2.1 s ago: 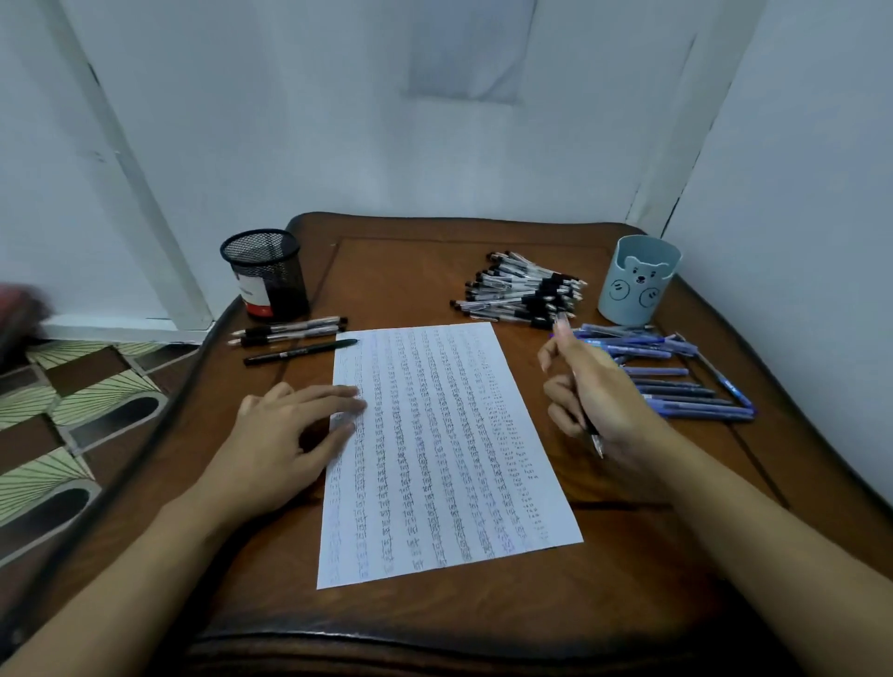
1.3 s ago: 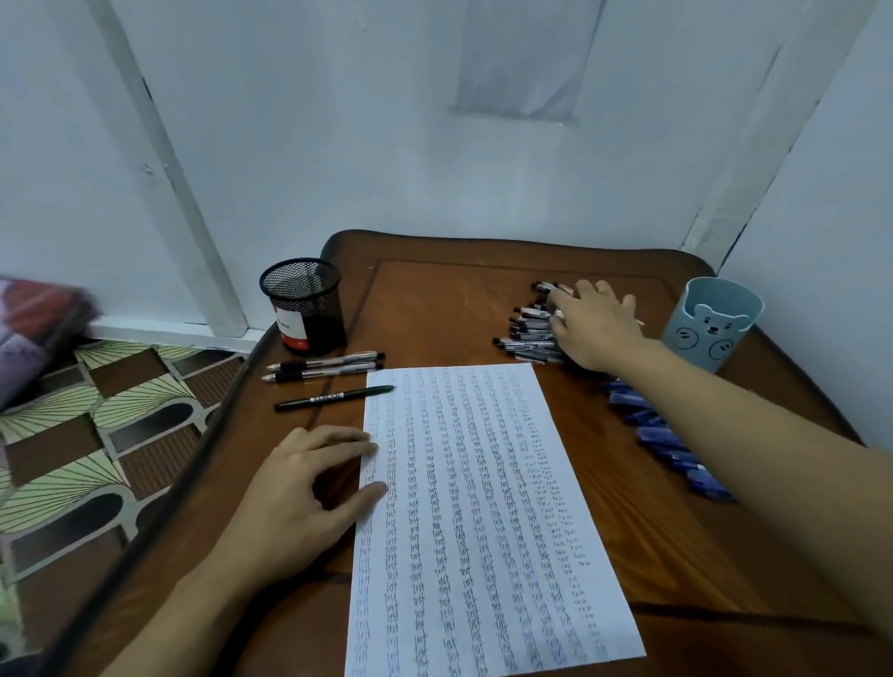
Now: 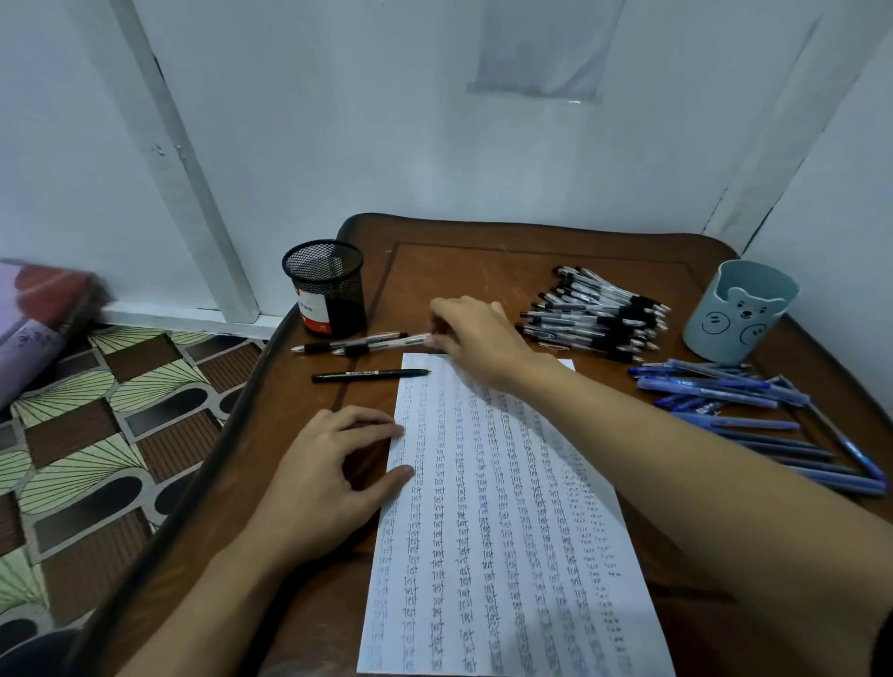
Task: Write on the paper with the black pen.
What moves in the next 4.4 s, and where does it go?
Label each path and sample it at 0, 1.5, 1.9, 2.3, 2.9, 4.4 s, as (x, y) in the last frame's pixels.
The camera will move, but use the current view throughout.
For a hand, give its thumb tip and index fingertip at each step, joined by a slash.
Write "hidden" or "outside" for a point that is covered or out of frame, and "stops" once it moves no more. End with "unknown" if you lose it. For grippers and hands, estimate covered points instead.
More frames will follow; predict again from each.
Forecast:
clear pen with black grip: (391, 343) (686, 516) (731, 527) stops
left hand: (411, 471)/(410, 427) (413, 472)/(426, 433) stops
right hand: (427, 339)/(435, 337) (612, 519)/(640, 510) (618, 549)/(643, 537) (620, 555)/(641, 550) (619, 555)/(660, 552) (621, 547)/(667, 545)

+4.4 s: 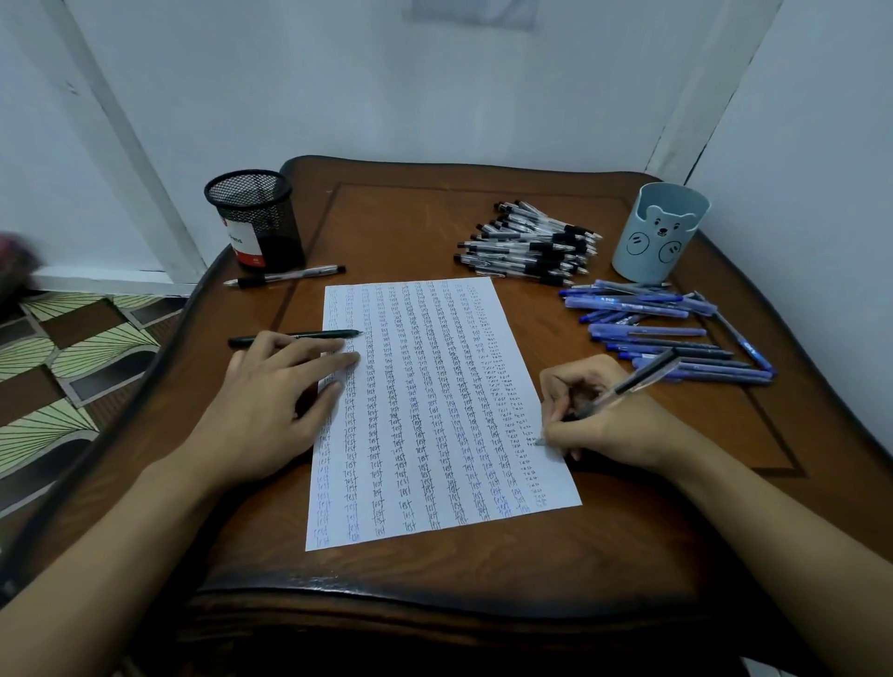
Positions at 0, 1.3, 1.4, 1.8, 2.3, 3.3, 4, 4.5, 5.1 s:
clear pen with black grip: (613, 394) (523, 203) hidden hidden hidden hidden hidden hidden hidden
clear pen with black grip: (286, 276) (286, 276) (286, 276) (286, 276) (320, 267) (568, 393) (562, 392) (571, 373) (612, 394)
left hand: (341, 384)/(359, 351) (342, 380)/(337, 347) (343, 379)/(336, 346) (346, 381)/(335, 331) (340, 381)/(334, 335) (344, 379)/(359, 347) (361, 396)/(365, 341) stops
right hand: (535, 434)/(569, 423) (525, 210)/(519, 207) (496, 217)/(489, 215) (337, 263)/(325, 254) (362, 258)/(356, 260) (578, 318)/(553, 324) (537, 346)/(537, 376) (529, 374)/(536, 386) (530, 424)/(539, 423)

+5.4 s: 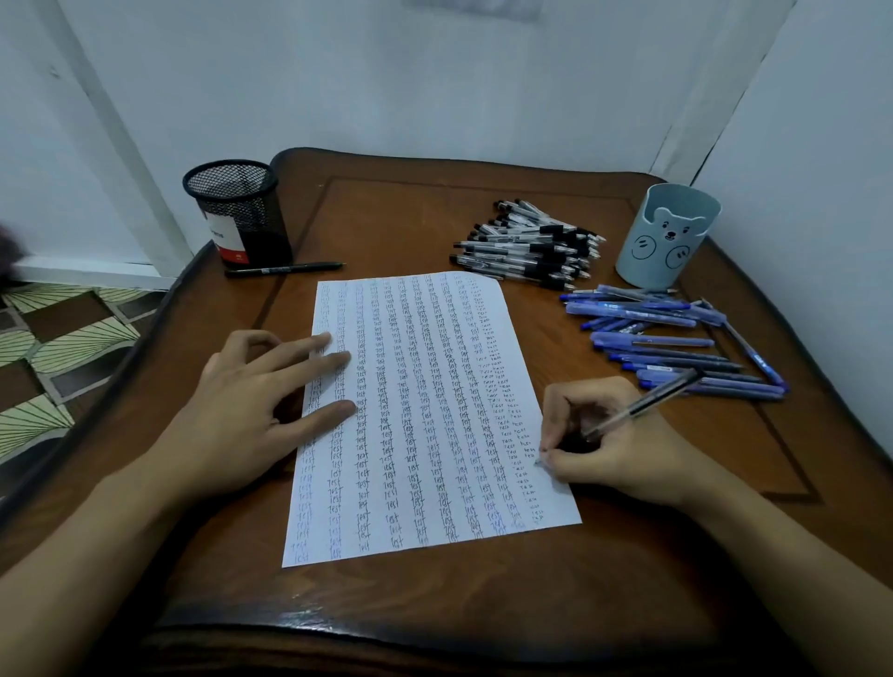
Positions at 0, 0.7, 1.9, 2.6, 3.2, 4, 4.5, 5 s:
clear pen with black grip: (622, 415) (619, 424) (625, 423) (587, 334) (527, 200) hidden hidden hidden
sheet of paper with handwriting: (420, 409) (420, 409) (420, 409) (420, 409) (420, 409) (422, 402) (446, 396) (460, 382)
left hand: (342, 408)/(349, 352) (342, 410)/(350, 354) (344, 408)/(351, 354) (342, 401)/(349, 352) (325, 382)/(339, 344) (338, 393)/(361, 344) (370, 386)/(393, 339) (383, 371)/(398, 322)
right hand: (536, 456)/(553, 450) (532, 457)/(556, 453) (536, 460)/(566, 453) (583, 309)/(567, 351) (517, 203)/(518, 198) (514, 225)/(508, 213) (484, 318)/(485, 322) (487, 329)/(487, 307)

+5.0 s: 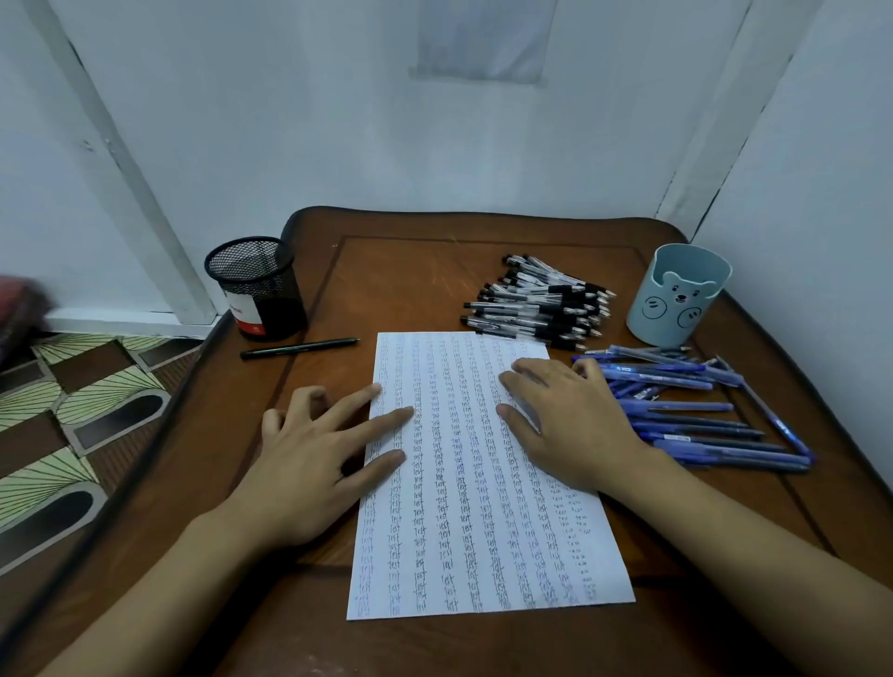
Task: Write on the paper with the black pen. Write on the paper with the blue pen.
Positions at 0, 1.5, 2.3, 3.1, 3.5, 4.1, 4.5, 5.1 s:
slim all-black pen: (299, 348) (272, 355) outside outside hidden hidden hidden hidden
sheet of paper with handwriting: (474, 463) (289, 476) (289, 476) (289, 476) (289, 476) (470, 470) (467, 478) (455, 484)
blue ballpoint pen: (674, 406) (674, 406) (674, 406) (674, 406) (674, 406) (674, 406) (692, 406) (654, 390)
left hand: (397, 457)/(411, 398) (258, 469)/(269, 441) outside outside (260, 476)/(264, 481) (433, 461)/(431, 416) (439, 473)/(433, 432) (429, 473)/(440, 397)
right hand: (500, 400)/(499, 373) (333, 363)/(315, 355) outside outside (334, 428)/(335, 439) (625, 408)/(610, 388) (630, 397)/(612, 383) (612, 389)/(586, 364)

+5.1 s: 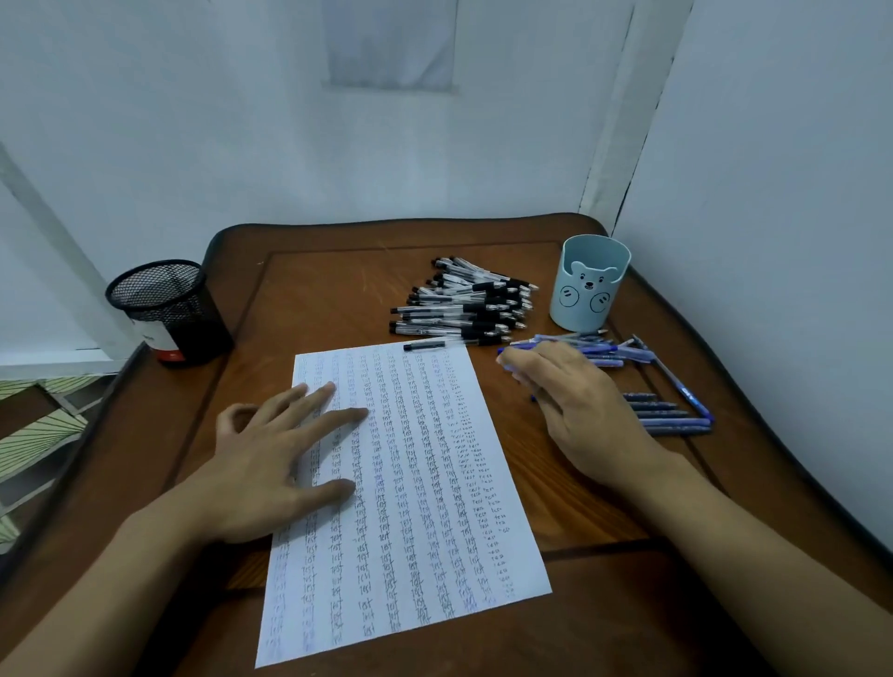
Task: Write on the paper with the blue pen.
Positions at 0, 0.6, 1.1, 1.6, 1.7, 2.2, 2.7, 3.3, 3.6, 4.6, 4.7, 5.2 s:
sheet of paper with handwriting: (391, 489) (357, 529) (354, 553) (373, 548) (373, 548) (373, 548) (373, 548) (373, 548) (373, 548) (361, 554) stops
clear pen with black grip: (453, 342) (453, 342) (457, 362) (442, 342) (441, 344) (453, 343) stops
blue ballpoint pen: (565, 374) (530, 426) (507, 399) (495, 372) (492, 364) (551, 408) (571, 443) (605, 436) (536, 427) (491, 356) stops
translucent blue pen cap: hidden (473, 420) (452, 395) (448, 369) (445, 362) (502, 388) (502, 431) (495, 448) stops
left hand: (354, 481)/(365, 405) (305, 519)/(325, 454) (317, 473)/(331, 434) (323, 467)/(338, 422) (320, 463)/(339, 421) (324, 494)/(336, 442) (320, 498)/(331, 447) (320, 499)/(331, 447) (319, 500)/(332, 445) (319, 478)/(336, 426) stops
right hand: (525, 377)/(499, 356) (476, 422)/(471, 406) (456, 393)/(453, 387) (445, 365)/(449, 364) (448, 363)/(452, 361) (500, 393)/(500, 380) (495, 437)/(501, 428) (535, 425)/(528, 401) (521, 390)/(501, 344) (439, 378)/(440, 386) (443, 384)/(443, 381) (442, 389)/(459, 385)

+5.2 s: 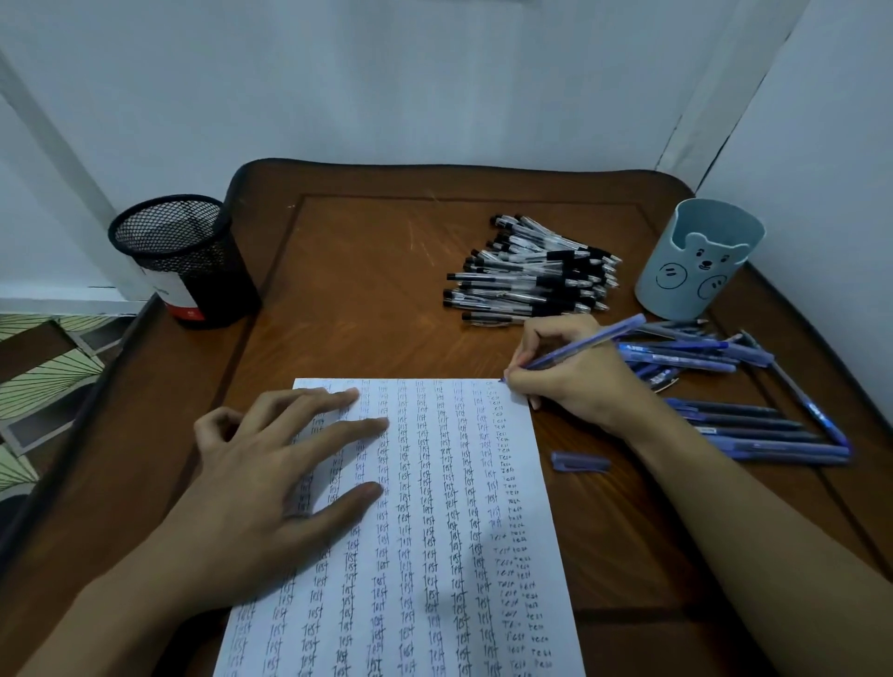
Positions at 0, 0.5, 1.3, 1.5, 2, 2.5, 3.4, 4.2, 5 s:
blue ballpoint pen: (579, 345) (581, 343) (586, 340) (587, 341) (587, 341) (608, 338) (697, 429) (672, 420) (536, 428)
translucent blue pen cap: (579, 462) (579, 462) (579, 462) (579, 462) (579, 462) (579, 462) (579, 462) (495, 407) (444, 427)
left hand: (376, 489)/(388, 424) (378, 488)/(389, 424) (376, 489)/(387, 422) (376, 489)/(387, 423) (377, 489)/(387, 422) (378, 489)/(388, 423) (546, 470)/(541, 419) (499, 419)/(496, 410) (441, 442)/(445, 432)
right hand: (509, 378)/(533, 376) (510, 380)/(535, 376) (513, 376)/(542, 373) (512, 376)/(542, 373) (508, 369)/(544, 369) (521, 360)/(553, 360) (689, 418)/(678, 405) (675, 406)/(685, 394) (573, 409)/(551, 422)

